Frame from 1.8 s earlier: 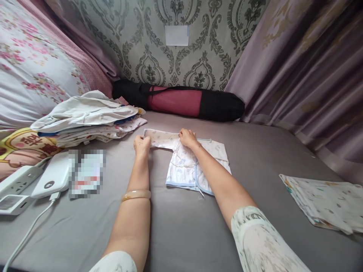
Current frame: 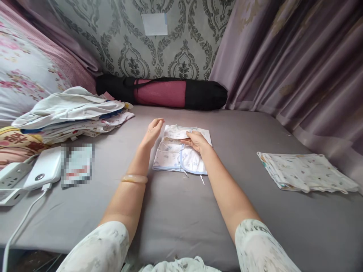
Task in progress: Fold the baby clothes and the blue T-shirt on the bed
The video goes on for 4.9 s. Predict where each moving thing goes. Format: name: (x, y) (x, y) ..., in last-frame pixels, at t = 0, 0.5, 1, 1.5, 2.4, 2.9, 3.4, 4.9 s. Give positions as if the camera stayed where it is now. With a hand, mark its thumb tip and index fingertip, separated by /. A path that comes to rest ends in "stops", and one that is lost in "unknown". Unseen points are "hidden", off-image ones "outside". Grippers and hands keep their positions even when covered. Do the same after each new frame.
left hand: (163, 121)/(166, 122) (169, 139)/(171, 133) (175, 134)/(178, 127) (178, 137)/(177, 132) (178, 134)/(175, 128) (181, 135)/(178, 129) (186, 138)/(184, 131) (180, 170)/(180, 160)
right hand: (185, 132)/(184, 131) (193, 134)/(192, 133) (184, 134)/(185, 125) (181, 137)/(180, 131) (195, 133)/(201, 130) (194, 132)/(198, 128) (189, 136)/(189, 130) (184, 168)/(183, 155)

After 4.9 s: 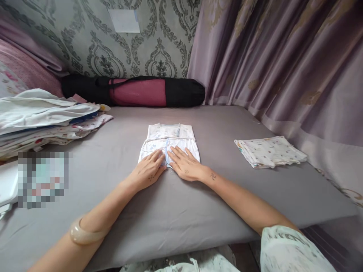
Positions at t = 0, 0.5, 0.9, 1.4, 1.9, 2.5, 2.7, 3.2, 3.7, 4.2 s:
white baby shirt with blue trim: (170, 146) (170, 146) (170, 145) (169, 144) (170, 143) (170, 145) (170, 144) (170, 152) (172, 142) (171, 138)
left hand: (166, 166)/(166, 156) (161, 167)/(159, 165) (160, 164)/(159, 168) (160, 163)/(159, 167) (160, 160)/(161, 160) (138, 164)/(155, 155) (137, 164)/(155, 156) (133, 173)/(152, 166) (145, 145)/(151, 139) (148, 138)/(153, 134)
right hand: (170, 163)/(168, 151) (179, 157)/(174, 150) (186, 170)/(191, 175) (177, 166)/(174, 163) (190, 161)/(179, 154) (201, 159)/(187, 152) (203, 160)/(188, 152) (208, 168)/(190, 162) (199, 142)/(192, 141) (194, 136)/(190, 135)

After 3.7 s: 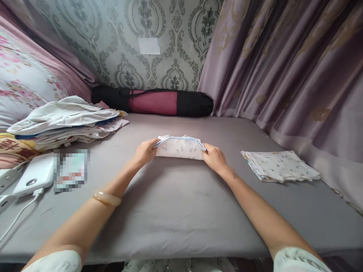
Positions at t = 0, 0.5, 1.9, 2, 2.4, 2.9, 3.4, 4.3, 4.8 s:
left hand: (155, 148)/(161, 144) (158, 142)/(163, 140) (160, 135)/(156, 134) (166, 135)/(163, 133) (178, 143)/(178, 139) (176, 142)/(174, 139) (166, 141)/(162, 136) (172, 143)/(168, 137) (177, 144)/(175, 139)
right hand: (205, 150)/(199, 149) (201, 144)/(197, 143) (201, 140)/(202, 140) (198, 137)/(199, 136) (180, 145)/(178, 139) (182, 144)/(181, 139) (189, 143)/(192, 138) unknown

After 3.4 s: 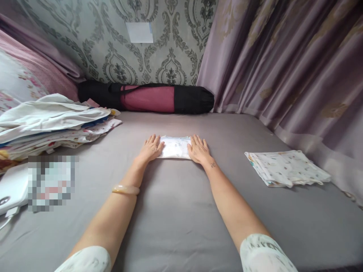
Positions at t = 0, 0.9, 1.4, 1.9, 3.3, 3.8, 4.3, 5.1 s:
left hand: (163, 143)/(159, 137) (170, 145)/(165, 138) (174, 146)/(173, 140) (176, 146)/(175, 140) (154, 140)/(158, 135) (151, 141)/(156, 135) (146, 140)/(151, 133) (165, 138)/(168, 134)

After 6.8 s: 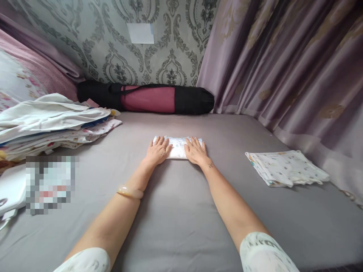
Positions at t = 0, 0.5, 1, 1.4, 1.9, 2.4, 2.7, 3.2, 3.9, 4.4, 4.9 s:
white baby shirt with blue trim: (178, 148) (178, 148) (179, 149) (178, 149) (178, 140) (178, 141) (178, 144) stops
left hand: (171, 145)/(168, 139) (169, 145)/(165, 138) (162, 141)/(164, 139) (161, 141)/(162, 139) (161, 128)/(162, 126) (154, 145)/(161, 145) (151, 152)/(161, 151) (171, 139)/(173, 131) (178, 142)/(178, 136) unknown
right hand: (186, 145)/(188, 139) (190, 144)/(194, 139) (199, 141)/(194, 140) (197, 141)/(194, 139) (201, 132)/(198, 130) (203, 146)/(195, 146) (203, 152)/(194, 151) (186, 138)/(185, 129) (180, 144)/(178, 136) (182, 142)/(182, 137) (185, 141)/(189, 136)

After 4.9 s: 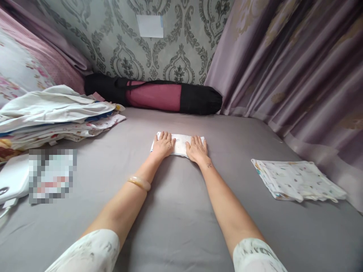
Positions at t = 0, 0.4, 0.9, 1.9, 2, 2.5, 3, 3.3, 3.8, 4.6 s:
left hand: (174, 139)/(172, 135) (169, 139)/(166, 133) (164, 134)/(165, 130) (155, 134)/(159, 129) (153, 134)/(157, 128) (152, 134)/(157, 128) (150, 133)/(155, 128) (149, 133)/(153, 128) (168, 138)/(173, 135) (171, 141)/(171, 137)
right hand: (188, 142)/(193, 137) (193, 142)/(198, 137) (191, 141)/(194, 135) (175, 140)/(179, 135) (173, 139)/(176, 133) (166, 140)/(169, 134) (157, 139)/(160, 132) (152, 141)/(156, 134) (174, 141)/(176, 134) (186, 141)/(190, 136)

